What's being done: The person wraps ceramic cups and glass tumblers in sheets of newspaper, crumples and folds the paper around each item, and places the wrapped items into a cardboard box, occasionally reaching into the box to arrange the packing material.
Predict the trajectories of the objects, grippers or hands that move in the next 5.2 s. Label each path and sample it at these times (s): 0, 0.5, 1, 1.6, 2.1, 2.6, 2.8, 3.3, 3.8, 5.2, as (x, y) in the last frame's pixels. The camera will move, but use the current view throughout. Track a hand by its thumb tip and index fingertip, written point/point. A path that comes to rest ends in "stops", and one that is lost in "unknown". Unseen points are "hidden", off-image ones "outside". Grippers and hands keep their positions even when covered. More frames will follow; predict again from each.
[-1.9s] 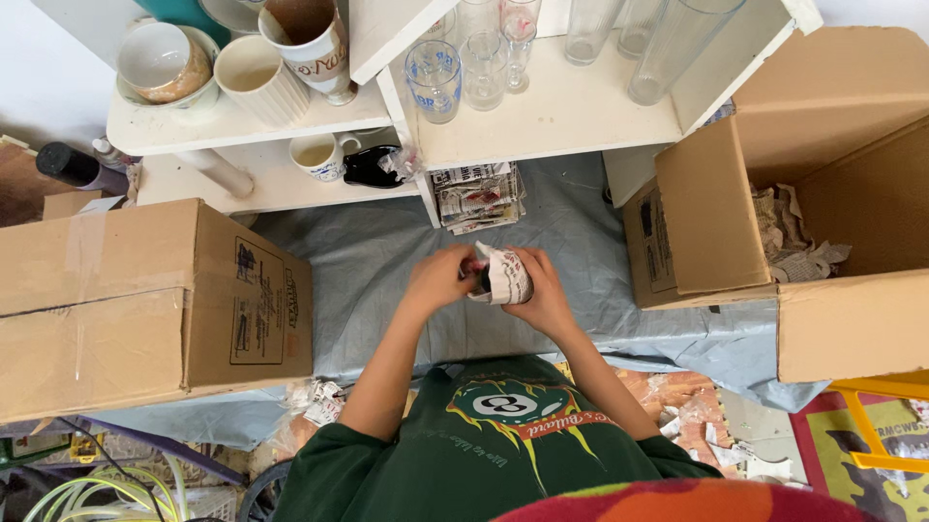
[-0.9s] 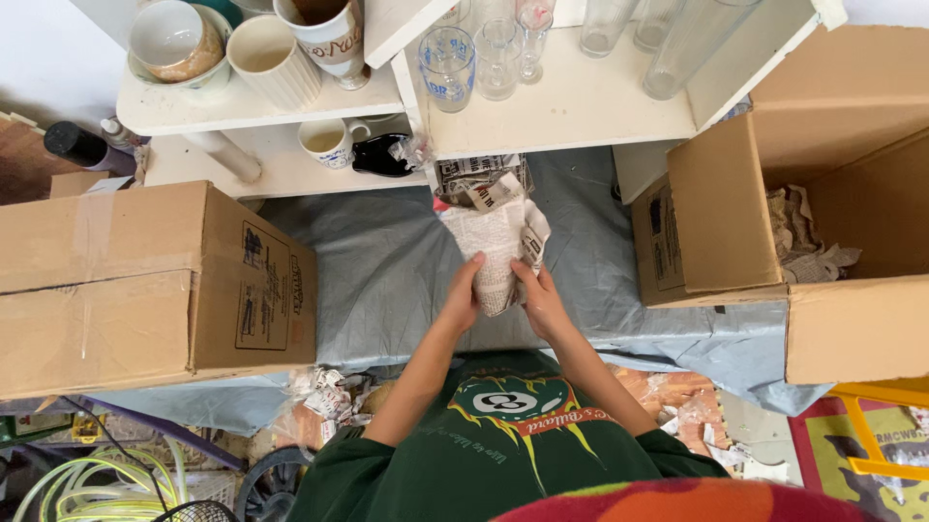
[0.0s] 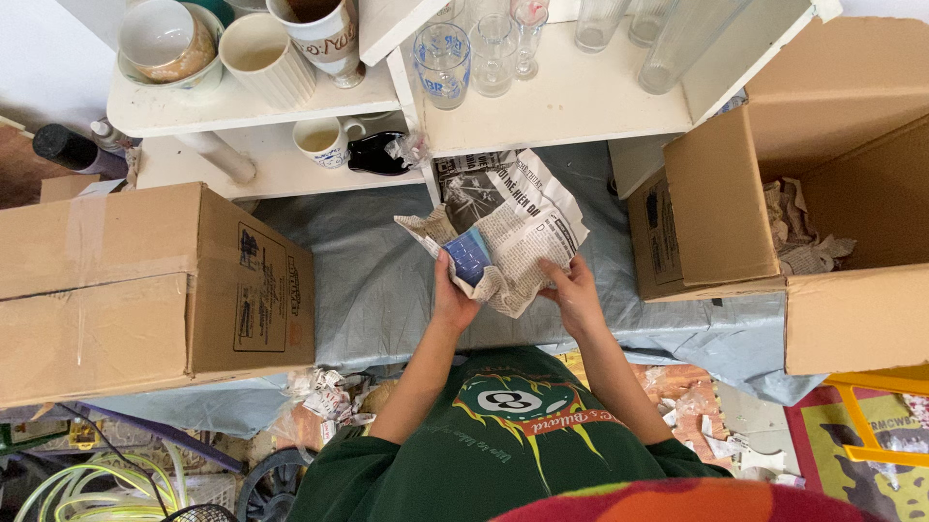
blue ceramic cup: (467, 257) (482, 259) (480, 264) (419, 223) (287, 145) hidden hidden hidden hidden hidden
small newspaper sheet: (511, 235) (518, 227) (449, 262) (421, 295) (425, 294) (427, 296) (427, 296) (426, 297) (424, 291) (458, 297)
left hand: (440, 252)/(468, 243) (462, 264)/(469, 249) (413, 273)/(421, 263) (369, 295)/(371, 288) (373, 294)/(380, 287) (375, 296)/(382, 288) (375, 296)/(382, 288) (375, 296)/(382, 291) (371, 281)/(356, 277) (410, 305)/(393, 268)
right hand: (548, 261)/(551, 254) (495, 276)/(497, 245) (482, 263)/(479, 251) (419, 246)/(412, 189) (263, 137)/(275, 113) (283, 88)/(298, 59) (285, 89)/(301, 60) (286, 95)/(303, 66) (449, 298)/(433, 274) (521, 309)/(522, 300)

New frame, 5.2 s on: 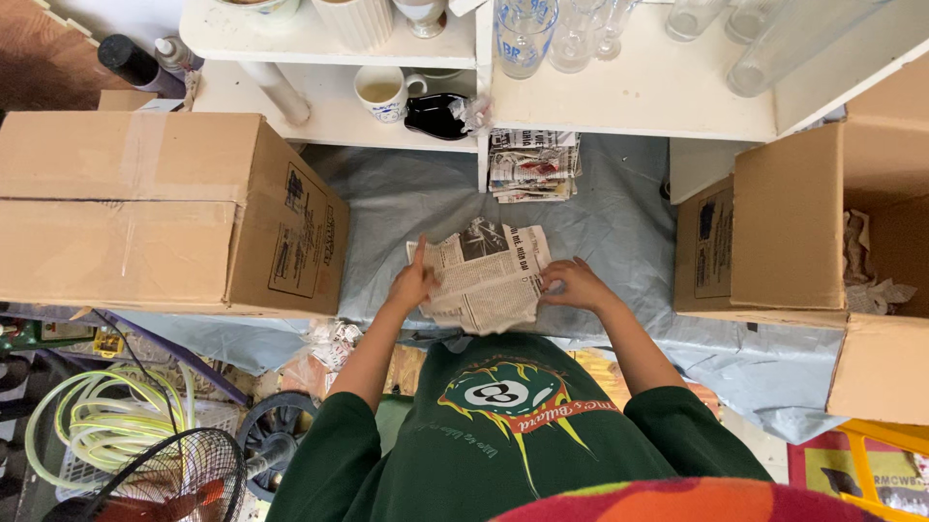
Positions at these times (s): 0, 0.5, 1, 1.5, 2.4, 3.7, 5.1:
small newspaper sheet: (483, 276) (491, 275) (458, 273) (469, 287) (466, 288) (488, 273) (530, 168)
left hand: (434, 275)/(423, 236) (438, 251)/(425, 240) (424, 249)/(444, 242) (438, 261)/(436, 263) (443, 267)/(427, 246) (480, 265)/(475, 243) (528, 193)/(524, 162)
right hand: (545, 299)/(548, 290) (546, 267)/(551, 260) (463, 326)/(461, 300) (517, 293)/(510, 275) (459, 311)/(453, 271) (530, 270)/(522, 254) (534, 152)/(545, 137)

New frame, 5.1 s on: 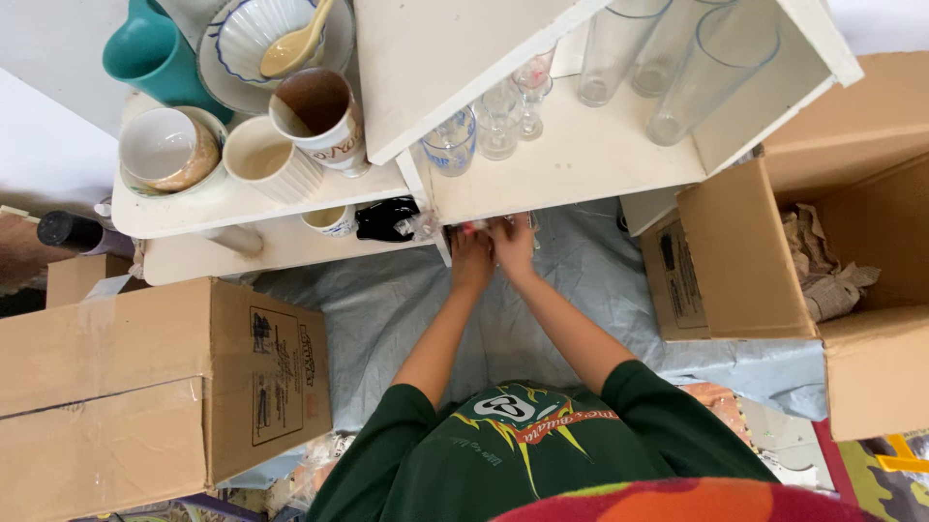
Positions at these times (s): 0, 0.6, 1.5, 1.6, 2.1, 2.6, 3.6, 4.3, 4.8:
large newspaper sheet: (836, 291) (836, 291) (836, 291) (836, 291) (836, 291) (836, 291) (746, 305) (762, 291) (894, 212)
left hand: (495, 249)/(484, 221) (497, 263)/(472, 234) (485, 203)/(472, 189) (484, 201)/(469, 187) (563, 251)/(550, 225) (805, 257)/(792, 233) (753, 318)/(740, 273) (804, 296)/(785, 279) (856, 160)/(828, 179)
right hand: (490, 216)/(497, 199) (512, 257)/(513, 232) (620, 374)/(601, 356) (642, 368)/(615, 353) outside (830, 273)/(821, 235) (802, 277)/(794, 262) (816, 255)/(807, 244) outside

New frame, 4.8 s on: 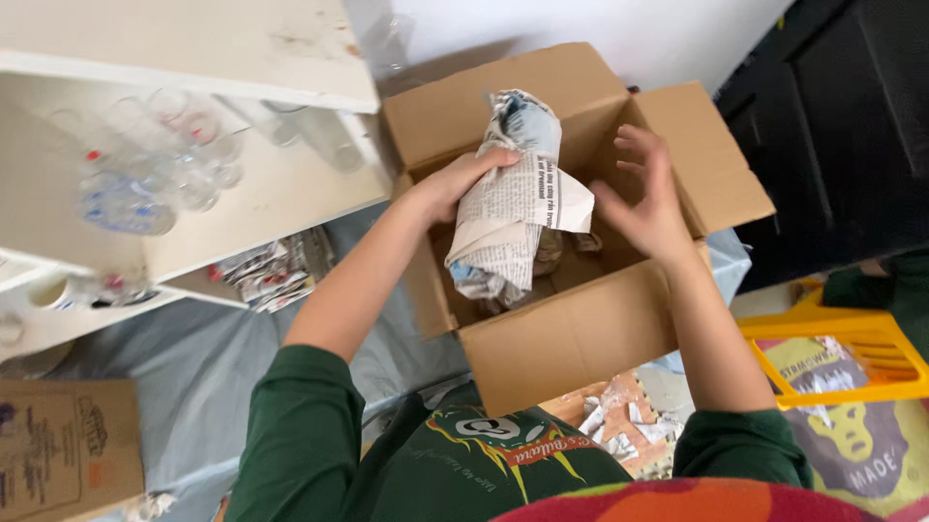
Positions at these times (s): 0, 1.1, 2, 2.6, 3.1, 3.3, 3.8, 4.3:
large newspaper sheet: (511, 203) (346, 344) (338, 317) (344, 320) (342, 323) (345, 325) (313, 323) (372, 325)
left hand: (514, 156)/(527, 171) (330, 338)/(360, 336) (321, 343)/(292, 319) (303, 337)/(336, 325) (300, 339)/(336, 324) (292, 347)/(307, 322) (295, 354)/(271, 326) (275, 360)/(294, 324)
right hand: (596, 195)/(625, 133) (357, 340)/(357, 319) (366, 305)/(360, 302) (389, 303)/(372, 303) (392, 290)/(389, 293) (399, 283)/(403, 272) (298, 331)/(286, 310) (268, 371)/(274, 331)

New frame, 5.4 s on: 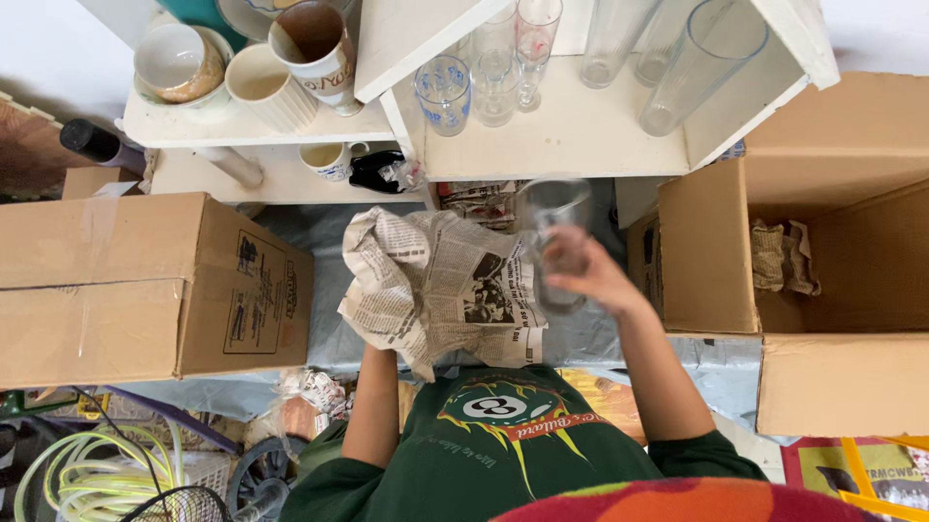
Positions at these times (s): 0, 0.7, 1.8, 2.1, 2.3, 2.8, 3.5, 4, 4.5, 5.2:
large newspaper sheet: (440, 290) (442, 298) (446, 301) (445, 301) (441, 300) (461, 299) (510, 291) (441, 294) (427, 312) (441, 311)
tall curved clear glass: (557, 244) (603, 74) (579, 59) (582, 61) (576, 82) stops
left hand: (368, 278)/(388, 251) (362, 288)/(388, 262) (362, 290)/(393, 266) (358, 293)/(391, 267) (366, 295)/(399, 270) (328, 319)/(367, 311) (433, 318)/(423, 297) (413, 299)/(373, 266) (378, 302)/(368, 295) (390, 313)/(355, 306)
right hand: (549, 285)/(548, 234) (562, 113)/(610, 64) (547, 101)/(591, 56) (549, 109)/(590, 60) (570, 148)/(618, 107) (552, 303)/(583, 296) (611, 272)/(617, 265) (449, 294)/(441, 264) (482, 285)/(494, 266) (495, 278)/(499, 288)

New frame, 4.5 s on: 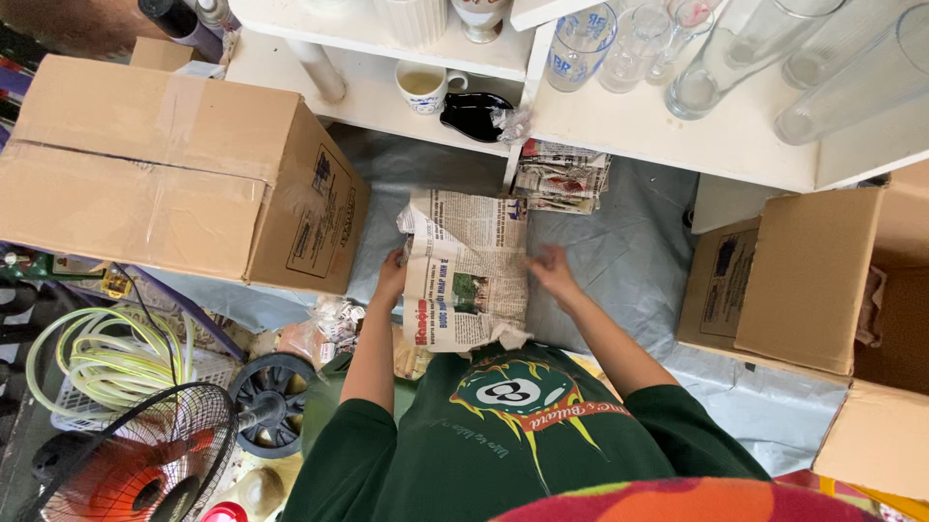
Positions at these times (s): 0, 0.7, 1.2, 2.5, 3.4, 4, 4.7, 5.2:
large newspaper sheet: (464, 271) (478, 273) (476, 271) (493, 282) (490, 288) (511, 271) (517, 274) (509, 274)
left hand: (418, 249)/(407, 240) (428, 263)/(394, 248) (440, 242)/(430, 235) (433, 248)/(441, 249) (442, 281)/(408, 264) (445, 274)/(437, 284) (467, 253)/(454, 253) (513, 290)/(506, 256)
right hand: (526, 257)/(541, 241) (541, 253)/(541, 263) (531, 259)/(527, 264) (574, 257)/(560, 256) (541, 278)/(566, 257) (565, 265)/(567, 263) (570, 272)/(572, 273) (560, 267)/(555, 272)

